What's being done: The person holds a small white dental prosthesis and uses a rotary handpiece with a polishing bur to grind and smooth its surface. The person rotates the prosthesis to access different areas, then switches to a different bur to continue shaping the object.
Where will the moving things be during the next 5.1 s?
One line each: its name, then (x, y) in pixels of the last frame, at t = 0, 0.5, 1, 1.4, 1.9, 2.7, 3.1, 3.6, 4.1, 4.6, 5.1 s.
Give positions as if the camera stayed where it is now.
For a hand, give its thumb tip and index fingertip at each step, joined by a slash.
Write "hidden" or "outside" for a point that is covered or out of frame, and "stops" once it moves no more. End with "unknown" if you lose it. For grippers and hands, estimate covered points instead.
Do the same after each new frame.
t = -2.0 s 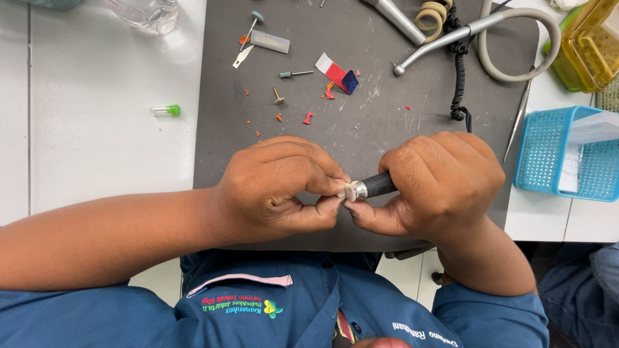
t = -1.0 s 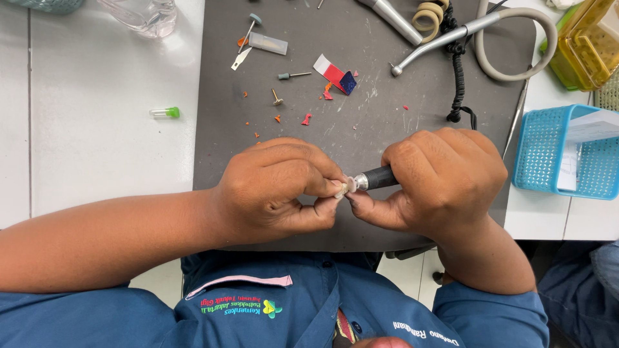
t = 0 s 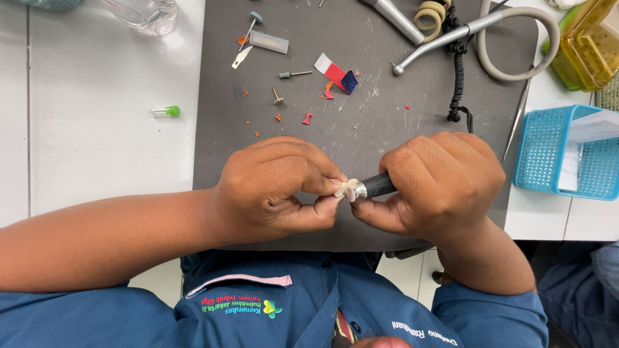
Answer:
pinkish-brown polishing disc bur: (350, 193) (348, 193) (350, 189) (359, 184) (351, 186) (352, 187) (351, 188) (354, 185) (350, 190) (353, 185) (348, 188)

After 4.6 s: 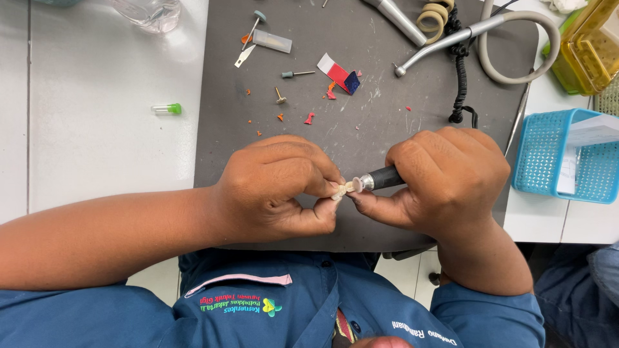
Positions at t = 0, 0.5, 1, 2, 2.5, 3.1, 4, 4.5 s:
small white dental prosthesis: (343, 189) (341, 191) (344, 192) (347, 188) (328, 179) (321, 180) (314, 205) (314, 205)
black rotary handpiece: (386, 178) (381, 180) (382, 184) (391, 232) (370, 224) (442, 97) (332, 123) (286, 142)
pinkish-brown polishing disc bur: (357, 185) (352, 187) (352, 194) (372, 264) (354, 260) (431, 97) (269, 110) (209, 137)
left hand: (336, 199)/(320, 194) (333, 200)/(320, 194) (337, 199)/(321, 195) (333, 195)/(333, 179) (319, 179)/(318, 167) (308, 175)/(301, 161) (317, 151)/(319, 73) (328, 198)/(343, 139)
right hand: (343, 180)/(404, 171) (340, 178)/(402, 171) (339, 181)/(399, 173) (348, 196)/(367, 178) (339, 185)/(343, 181) (432, 116)/(450, 84) (318, 147)/(334, 99) (310, 155)/(334, 137)

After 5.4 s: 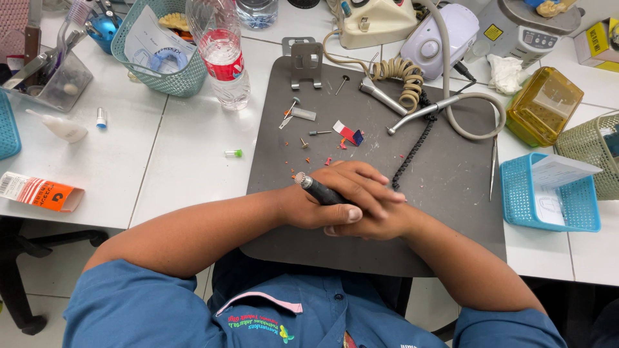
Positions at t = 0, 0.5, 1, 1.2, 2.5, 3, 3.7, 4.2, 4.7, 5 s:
black rotary handpiece: (327, 195) (362, 157) (370, 140) (375, 134) (364, 154) (363, 158) (359, 164) (364, 160) (379, 148) (382, 143)
pinkish-brown polishing disc bur: (300, 178) (329, 136) (324, 153) stops
beige bristle wheel bur: (305, 144) hidden hidden hidden (330, 138) (329, 144) (326, 156) (333, 146) (355, 131) (361, 125)
left hand: (358, 216)/(378, 219) (320, 133)/(327, 120) (313, 142)/(318, 127) (298, 151)/(301, 140) (314, 142)/(324, 136) (314, 147)/(325, 143) (325, 158)/(337, 141) (301, 120)/(312, 112) (298, 116)/(310, 113) (324, 159)/(325, 148)
right hand: (334, 231)/(329, 216) (359, 171)/(375, 173) (364, 157)/(381, 154) (363, 151)/(377, 141) (359, 168)/(378, 150) (358, 171)/(376, 153) (357, 176)/(372, 157) (361, 173)/(374, 155) (389, 162)/(390, 146) (401, 149)/(388, 156)

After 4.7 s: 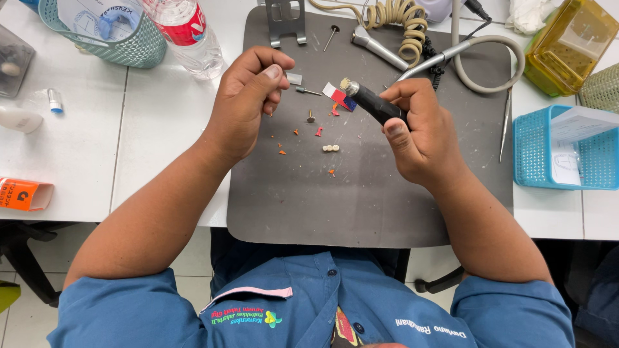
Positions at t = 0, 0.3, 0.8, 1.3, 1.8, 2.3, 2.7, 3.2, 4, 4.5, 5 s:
small white dental prosthesis: (331, 148) (331, 148) (331, 152) (336, 147) (331, 132) (335, 134) (338, 144) (331, 135) (339, 156) (335, 155) (334, 158)
black rotary handpiece: (375, 103) (379, 98) (410, 72) (404, 83) (384, 106) (373, 138) (376, 132) (385, 126) (371, 149) (372, 147) (367, 152)
beige bristle wheel bur: (345, 84) (353, 76) (400, 36) (390, 58) (368, 92) (357, 140) (372, 112) (371, 120) (349, 158) (351, 155) (345, 161)
left hand: (275, 71)/(290, 65) (311, 121)/(312, 108) (329, 156)/(323, 151) (329, 153)/(327, 143) (326, 137)/(334, 126) (333, 144)/(337, 130) (334, 151)/(338, 137) (330, 144)/(330, 135) (334, 164)/(335, 150) (331, 166)/(331, 148) (328, 165)/(328, 150)
right hand: (387, 120)/(390, 100) (403, 102)/(388, 113) (397, 90)/(400, 81) (393, 97)/(394, 87) (366, 116)/(377, 105) (345, 144)/(349, 128) (351, 142)/(349, 140) (357, 132)/(370, 122) (336, 166)/(378, 145) stops

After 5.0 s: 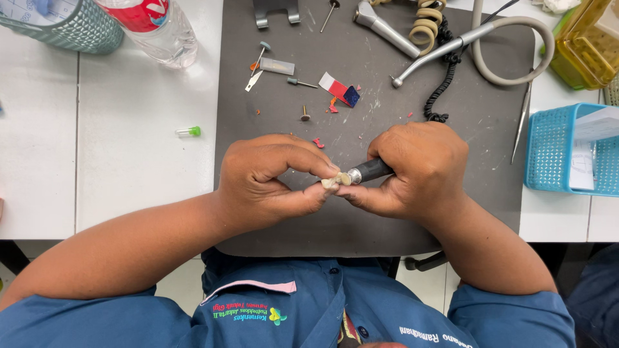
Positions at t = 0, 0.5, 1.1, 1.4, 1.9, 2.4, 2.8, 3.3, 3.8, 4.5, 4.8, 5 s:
left hand: (325, 187)/(326, 173) (324, 190)/(325, 174) (325, 189)/(325, 177) (325, 189)/(327, 177) (325, 191)/(327, 178) (323, 190)/(318, 179) stops

